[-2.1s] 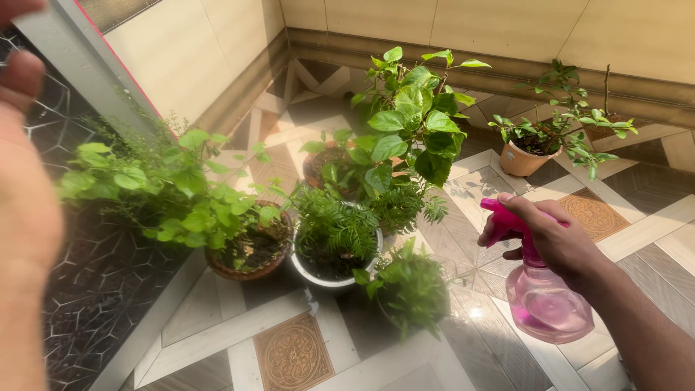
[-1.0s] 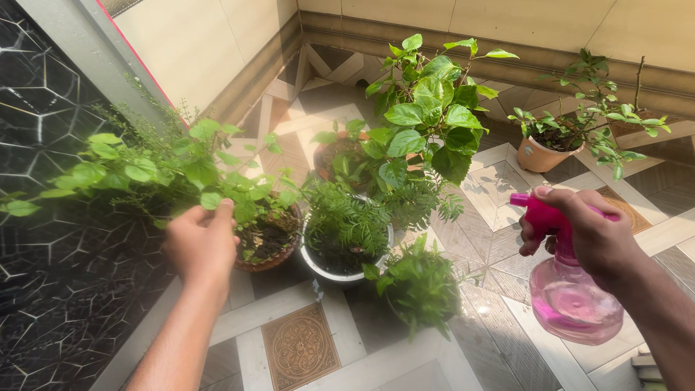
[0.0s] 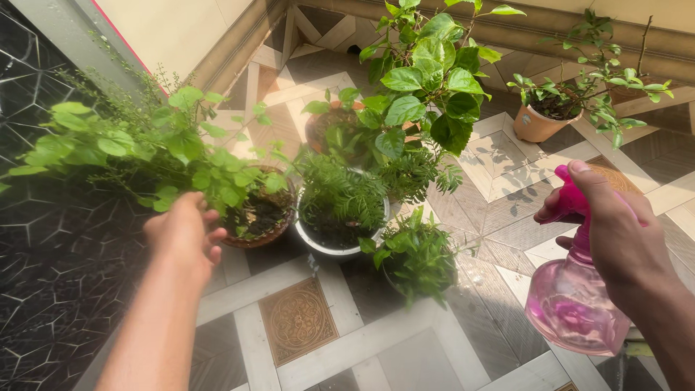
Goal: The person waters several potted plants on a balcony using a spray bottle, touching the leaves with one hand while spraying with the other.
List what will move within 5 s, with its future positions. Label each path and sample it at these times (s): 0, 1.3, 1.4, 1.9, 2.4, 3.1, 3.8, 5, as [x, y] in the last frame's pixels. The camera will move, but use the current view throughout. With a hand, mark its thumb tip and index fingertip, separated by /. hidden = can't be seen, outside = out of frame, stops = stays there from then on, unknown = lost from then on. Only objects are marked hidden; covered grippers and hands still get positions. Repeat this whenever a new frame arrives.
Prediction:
pink spray bottle: [577, 277] [569, 299] [566, 296] [581, 291] [579, 292] [579, 290] [593, 319] [583, 303]
left hand: [199, 197]/[206, 207] [208, 185]/[211, 191] [203, 180]/[210, 195] [205, 178]/[212, 191] [213, 168]/[211, 185] [225, 184]/[222, 180] [223, 177]/[221, 186] [217, 183]/[215, 194]
right hand: [583, 168]/[551, 199] [504, 199]/[509, 245] [505, 198]/[510, 244] [527, 190]/[523, 236] [529, 189]/[522, 236] [526, 186]/[520, 237] [501, 237]/[523, 287] [509, 212]/[517, 250]

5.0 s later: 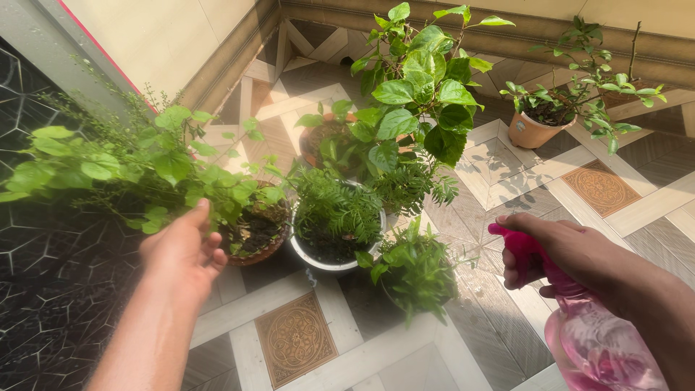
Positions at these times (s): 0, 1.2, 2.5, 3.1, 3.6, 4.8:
pink spray bottle: [581, 318] [577, 295] stops
left hand: [207, 203]/[206, 215] [221, 212]/[227, 213] [226, 204]/[228, 204] [228, 211]/[230, 210] [235, 210]/[233, 214] [238, 209]/[238, 211]
right hand: [503, 226]/[512, 264] [531, 196]/[524, 242] [528, 196]/[522, 243] [528, 198]/[521, 242] [530, 201]/[520, 243] [526, 197]/[520, 243]

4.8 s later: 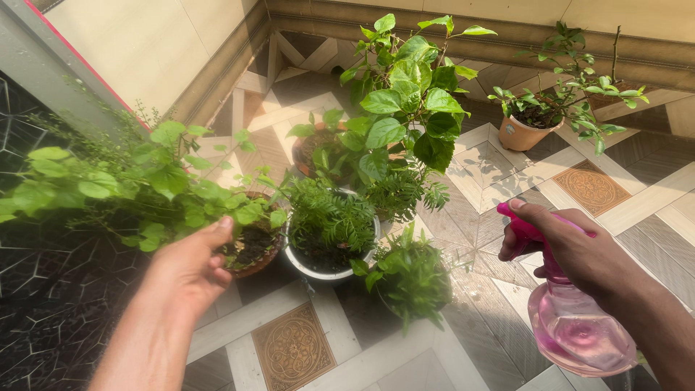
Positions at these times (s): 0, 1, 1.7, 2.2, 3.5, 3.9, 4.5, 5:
pink spray bottle: [568, 296] [567, 299] [566, 301] [566, 300] [566, 300] [530, 303] [475, 317] [472, 309]
left hand: [230, 220]/[231, 221] [210, 212]/[215, 223] [216, 182]/[201, 180] [226, 209]/[218, 211] [244, 200]/[221, 189] [248, 212]/[213, 201] [237, 188]/[226, 203] [307, 199]/[294, 193]
right hand: [516, 200]/[512, 246] [515, 201]/[511, 248] [516, 204]/[511, 248] [514, 203]/[509, 248] [515, 206]/[511, 247] [507, 189]/[463, 229] [455, 204]/[415, 279] [455, 214]/[428, 268]

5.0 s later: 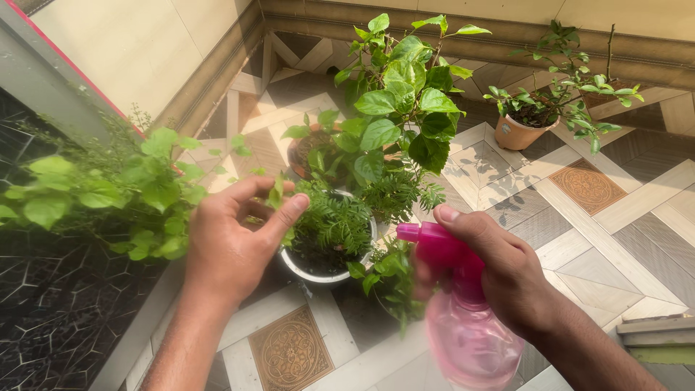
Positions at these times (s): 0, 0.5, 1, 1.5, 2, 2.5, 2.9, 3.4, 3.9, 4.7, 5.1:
pink spray bottle: [468, 308] [482, 296] [488, 297] [493, 300] [494, 299] [504, 271] [503, 282] [503, 278] [503, 284] [468, 295] [467, 290]
left hand: [301, 200]/[288, 193] [285, 189]/[279, 198] [247, 180]/[234, 161] [218, 230]/[187, 205] [220, 204]/[224, 205] [191, 183]/[226, 199] [151, 189]/[223, 199] [157, 210]/[218, 226] [141, 199]/[125, 211] [145, 202]/[225, 208] [146, 213]/[187, 229]
right hand: [450, 213]/[424, 268] [456, 209]/[439, 253] [457, 214]/[445, 251] [455, 214]/[440, 256] [471, 213]/[453, 247] [487, 191]/[472, 220] [479, 202]/[462, 241] [469, 204]/[460, 245] [465, 211]/[453, 251] [421, 235]/[406, 266] [413, 243]/[405, 264]

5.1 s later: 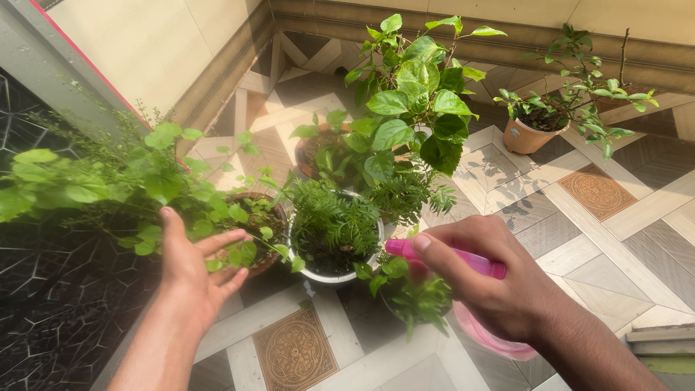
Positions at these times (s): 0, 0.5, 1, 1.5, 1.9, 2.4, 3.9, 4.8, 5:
pink spray bottle: [480, 295] [556, 284] [583, 282] [583, 285] [585, 284] [574, 287] [558, 285] [544, 285] [539, 286]
left hand: [159, 210]/[198, 227] [157, 205]/[195, 227] [156, 209]/[237, 225] [161, 211]/[228, 222] [165, 213]/[240, 228] [230, 234]/[216, 230] [209, 226]/[248, 223] [241, 234]/[266, 250] [242, 236]/[245, 249]
right hand: [425, 247]/[415, 267] [524, 202]/[508, 232] [559, 194]/[540, 217] [539, 202]/[528, 230] [535, 203]/[529, 232] [526, 211]/[522, 237] [518, 213]/[510, 242] [500, 224]/[492, 236] [500, 223]/[489, 237]

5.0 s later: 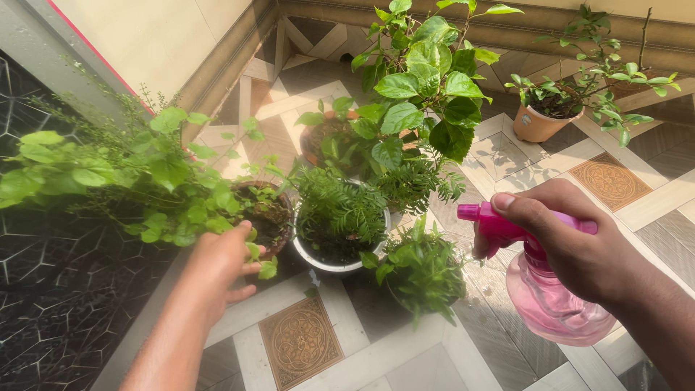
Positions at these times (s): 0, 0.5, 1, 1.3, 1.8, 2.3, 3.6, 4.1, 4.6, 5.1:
pink spray bottle: [548, 274] [514, 284] [494, 303] [494, 297] [508, 280] [591, 269] [640, 306] [694, 329] outside [685, 327]
left hand: [246, 225]/[249, 239] [190, 214]/[169, 205] [183, 217]/[180, 214] [186, 219]/[183, 216] [188, 219]/[187, 216] [188, 217]/[185, 215] [349, 211]/[326, 200] [343, 211]/[338, 206] [338, 212]/[333, 221] [330, 220]/[325, 215]
right hand: [509, 210]/[497, 224] [477, 208]/[447, 234] [452, 249]/[433, 237] [446, 237]/[431, 254] [478, 193]/[460, 233] [566, 165]/[539, 199] [570, 209]/[558, 248] [642, 227]/[616, 263] [666, 220]/[634, 248] [641, 224]/[604, 239]

